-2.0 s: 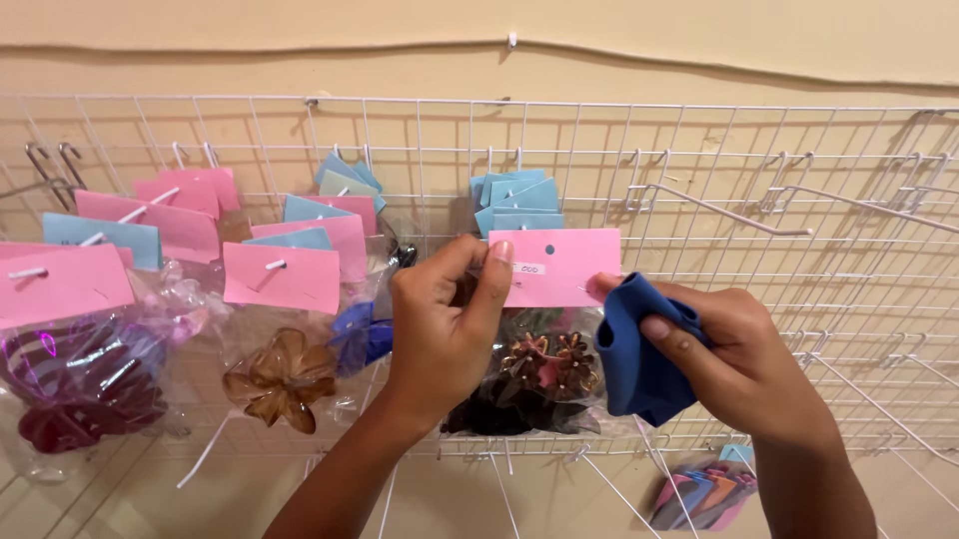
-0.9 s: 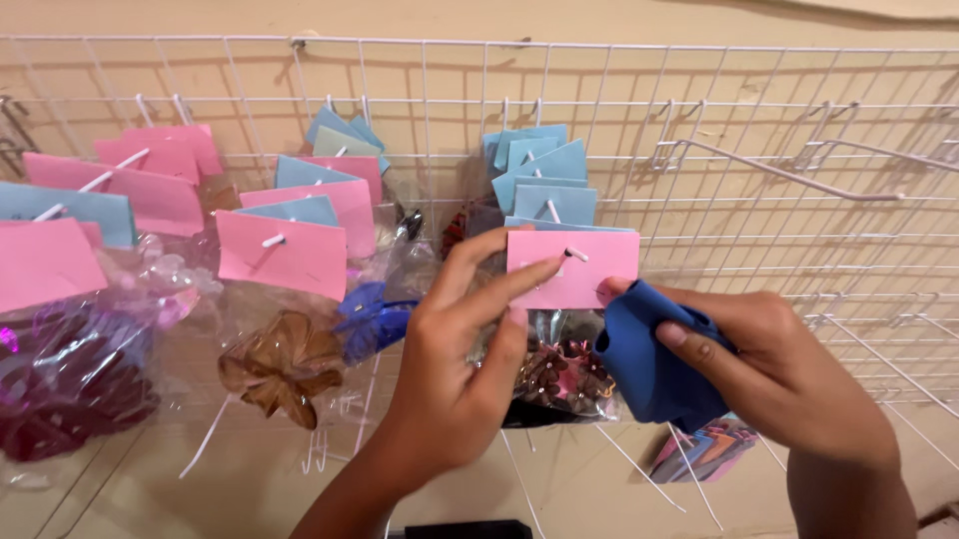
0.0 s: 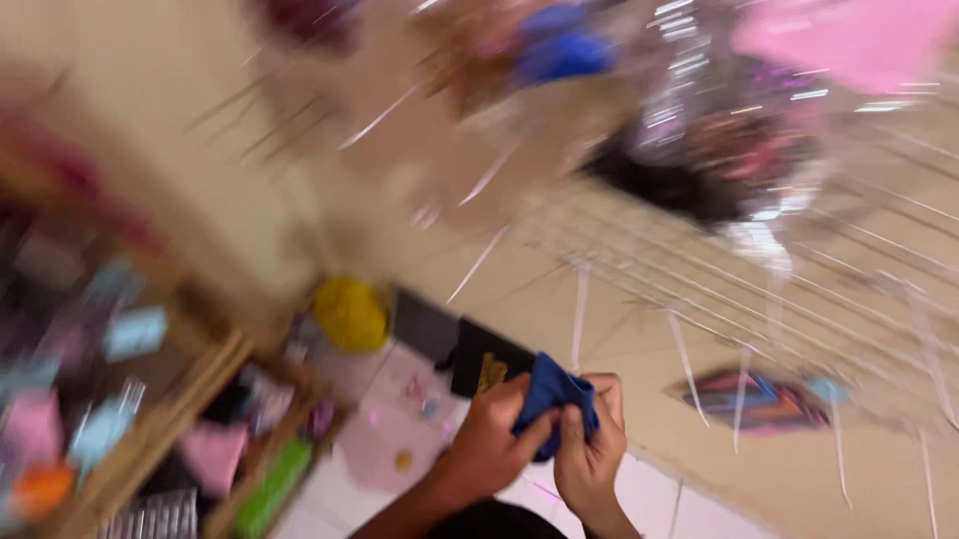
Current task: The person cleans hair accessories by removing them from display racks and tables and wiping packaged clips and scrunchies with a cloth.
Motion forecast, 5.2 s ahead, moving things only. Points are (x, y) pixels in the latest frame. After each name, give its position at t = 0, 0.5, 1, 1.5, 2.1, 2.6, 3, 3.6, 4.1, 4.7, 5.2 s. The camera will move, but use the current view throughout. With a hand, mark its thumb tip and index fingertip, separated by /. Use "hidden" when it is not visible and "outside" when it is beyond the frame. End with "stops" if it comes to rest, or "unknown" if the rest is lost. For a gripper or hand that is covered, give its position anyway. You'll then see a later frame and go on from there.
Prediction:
blue cloth: (554, 401) (366, 519) outside outside outside outside outside outside outside outside outside
fluffy purple-grey scrunchie: hidden hidden hidden hidden hidden outside outside (258, 534) (548, 538) outside (587, 528)
left hand: (556, 418)/(554, 398) (364, 529)/(362, 502) outside outside outside outside outside outside/(219, 529) outside outside (582, 538)/(552, 493)
right hand: (573, 407)/(565, 394) (368, 519)/(350, 478) outside outside outside outside outside outside outside outside outside

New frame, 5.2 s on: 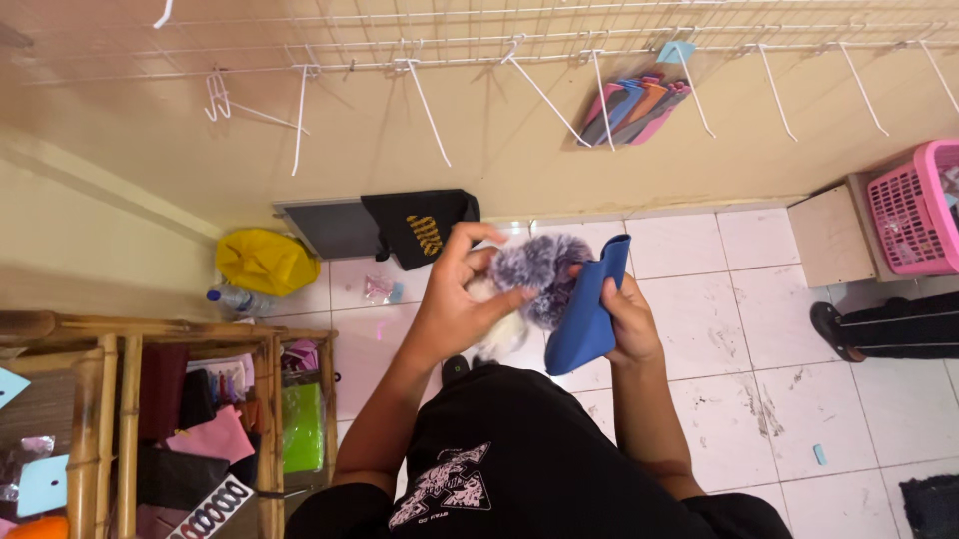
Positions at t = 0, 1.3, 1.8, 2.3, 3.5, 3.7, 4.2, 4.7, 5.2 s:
blue cloth: (587, 311) (528, 316) (504, 290) (508, 345) (420, 306) (452, 271) (533, 265) (434, 322) (472, 350)
fluffy cream scrunchie: (502, 329) hidden (505, 375) (470, 338) (421, 369) (445, 360) (435, 360) (424, 359) (413, 359)
fluffy purple-grey scrunchie: (539, 275) (497, 258) (512, 341) (480, 270) (413, 263) (456, 323) (521, 243) (456, 258) (429, 291)
left hand: (530, 281)/(489, 260) (455, 229)/(510, 226) (470, 252)/(530, 281) (416, 218)/(479, 238) (407, 306)/(382, 328) (448, 303)/(420, 328) (513, 262)/(511, 275) (376, 291)/(412, 308) (337, 259)/(359, 304)
right hand: (612, 282)/(582, 270) (547, 319)/(522, 324) (521, 313)/(502, 294) (514, 366)/(501, 370) (437, 331)/(416, 306) (470, 294)/(450, 263) (550, 297)/(537, 257) (451, 350)/(421, 338) (503, 360)/(475, 357)

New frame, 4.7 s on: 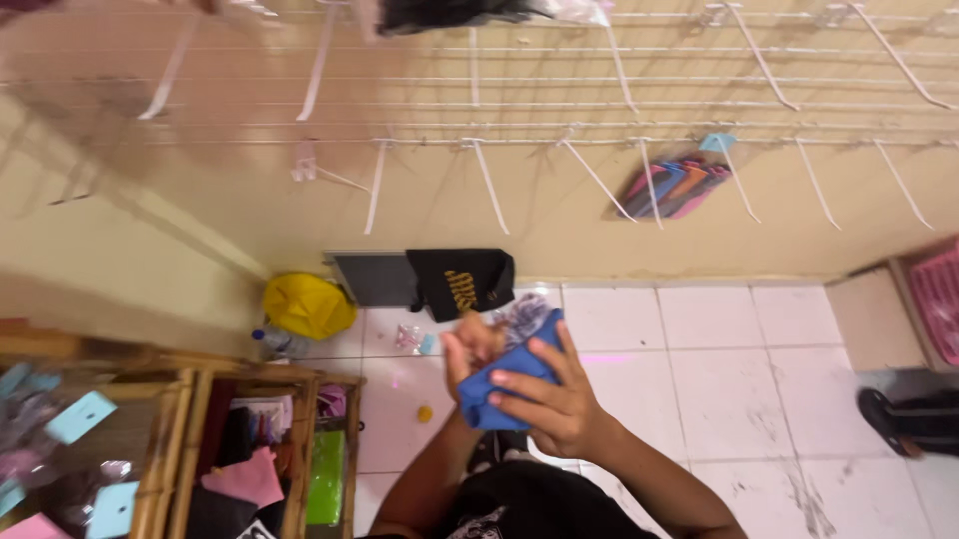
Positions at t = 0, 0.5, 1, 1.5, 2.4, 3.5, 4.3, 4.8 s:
blue cloth: (509, 379) (544, 408) (557, 385) (615, 408) (554, 370) (683, 359) (596, 384) (544, 399)
fluffy cream scrunchie: (497, 415) (487, 413) (543, 449) (539, 423) hidden (556, 379) (533, 373) (517, 369)
fluffy purple-grey scrunchie: (524, 319) (502, 349) (535, 359) (574, 370) (599, 328) (536, 285) (534, 257) (545, 264)
left hand: (450, 346)/(480, 364) (421, 316)/(436, 359) (511, 313)/(515, 361) (513, 298)/(514, 343) (590, 331)/(567, 315) (571, 328)/(573, 330) (549, 289)/(548, 280) (529, 311)/(515, 325)
right hand: (524, 408)/(498, 394) (576, 420)/(545, 416) (557, 416)/(548, 393) (591, 440)/(597, 440) (534, 393)/(529, 384) (716, 406)/(708, 356) (633, 370)/(593, 379) (557, 374)/(536, 388)

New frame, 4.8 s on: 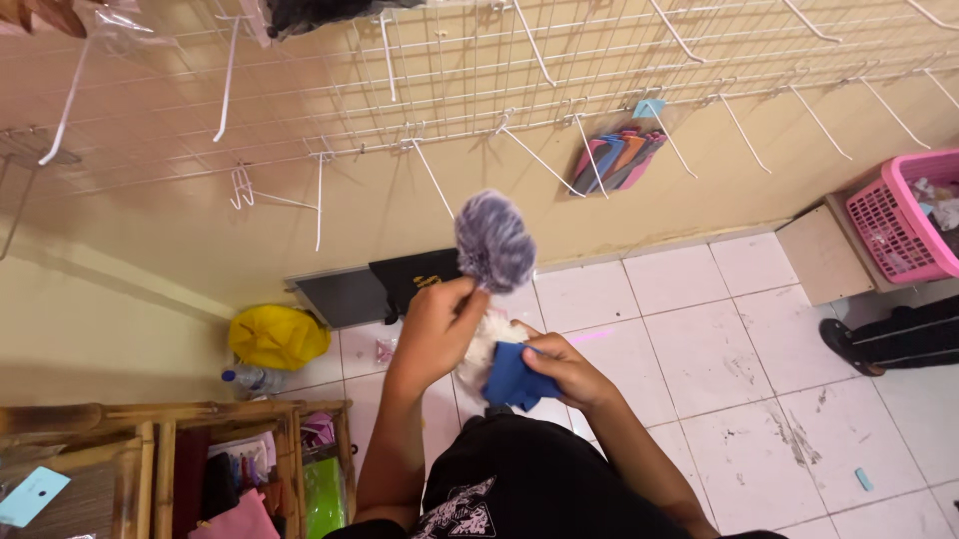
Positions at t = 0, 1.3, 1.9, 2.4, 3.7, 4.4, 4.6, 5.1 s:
blue cloth: (518, 377) (552, 307) (536, 362) (537, 368) (650, 245) (573, 278) (602, 272) (637, 311)
fluffy cream scrunchie: (485, 352) (552, 368) (532, 308) (530, 301) (536, 285) (564, 346) (594, 335) (553, 262)
fluffy purple-grey scrunchie: (494, 243) (498, 306) hidden hidden (520, 352) (571, 388) (537, 346) (560, 359)
left hand: (485, 291)/(475, 308) (540, 346)/(554, 308) (507, 286)/(519, 295) (487, 269)/(502, 271) (510, 274)/(538, 258) (559, 299)/(593, 285) (577, 316)/(609, 302) (504, 249)/(546, 240)
right hand: (527, 351)/(510, 368) (569, 344)/(558, 304) (535, 393)/(525, 381) (546, 368)/(556, 343) (687, 245)/(658, 222) (583, 319)/(574, 284) (601, 316)/(591, 286) (657, 325)/(626, 306)

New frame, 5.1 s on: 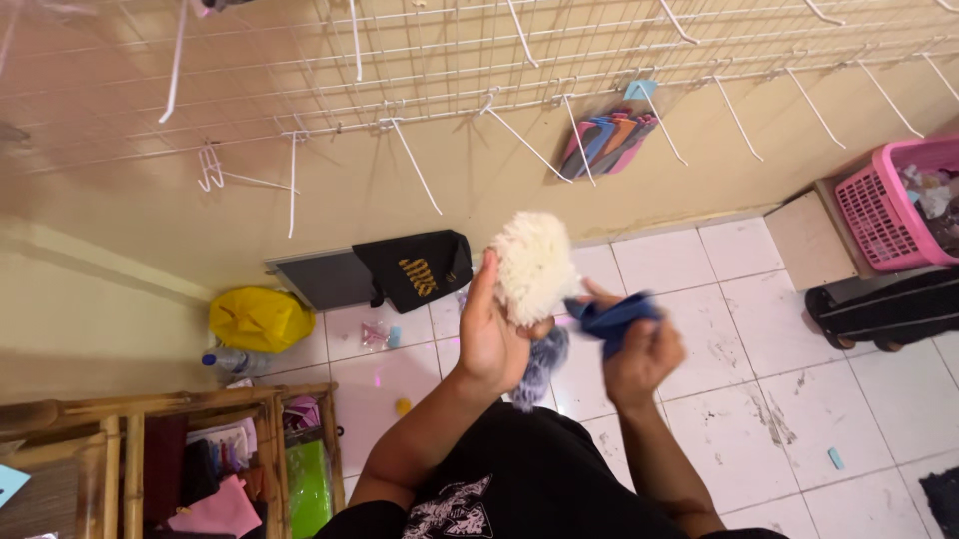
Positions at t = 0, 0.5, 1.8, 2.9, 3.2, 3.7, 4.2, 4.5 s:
blue cloth: (619, 317) (530, 378) (510, 391) (594, 386) (621, 401) (617, 338) (601, 332) (520, 399)
fluffy cream scrunchie: (533, 266) (535, 287) (426, 271) (522, 291) (569, 325) (548, 310) (567, 381) (462, 355)
fluffy purple-grey scrunchie: (539, 367) hidden (493, 345) (549, 357) (569, 390) (568, 346) (529, 365) (504, 376)
left hand: (483, 252)/(527, 244) (492, 324)/(519, 285) (457, 307)/(407, 280) (487, 268)/(491, 277) (544, 289)/(562, 275) (509, 296)/(528, 251) (530, 362)/(588, 320) (393, 344)/(434, 286)
right hand: (638, 333)/(608, 311) (538, 416)/(525, 388) (529, 391)/(507, 394) (625, 358)/(580, 351) (629, 358)/(597, 354) (647, 323)/(625, 300) (589, 375)/(597, 335) (553, 413)/(523, 400)

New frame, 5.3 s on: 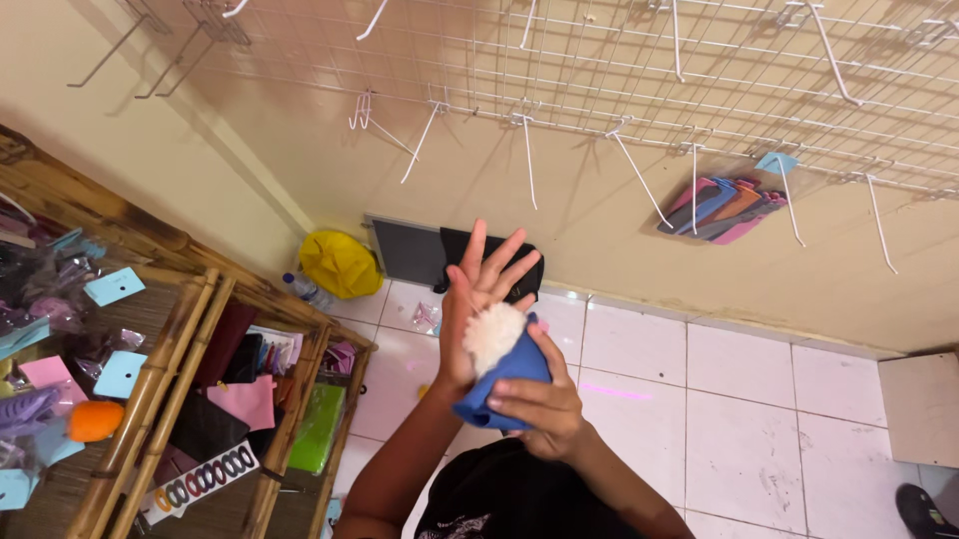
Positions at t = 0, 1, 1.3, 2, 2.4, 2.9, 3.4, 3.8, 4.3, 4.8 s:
blue cloth: (505, 386) (603, 363) (602, 364) (794, 376) (616, 373) (617, 306) (497, 396) (557, 313) (516, 312) (548, 312)
fluffy cream scrunchie: (493, 335) (564, 271) (633, 310) (615, 296) (618, 311) (613, 349) (549, 300) (549, 251) (532, 252) (554, 225)
fluffy purple-grey scrunchie: hidden (607, 312) (638, 352) (635, 367) (609, 380) (576, 396) (501, 342) (556, 276) (553, 262) (586, 219)
left hand: (443, 270)/(479, 225) (493, 248)/(541, 241) (577, 285)/(631, 275) (576, 255)/(644, 241) (576, 261)/(627, 244) (609, 253)/(639, 218) (522, 190)/(562, 180) (538, 221)/(554, 183) (511, 231)/(523, 207) (534, 217)/(543, 185)
right hand: (509, 432)/(496, 398) (575, 377)/(576, 358) (595, 358)/(595, 341) (829, 407)/(827, 361) (595, 403)/(596, 380) (646, 348)/(617, 314) (516, 405)/(500, 385) (595, 332)/(574, 328) (528, 310)/(521, 302) (554, 304)/(543, 295)

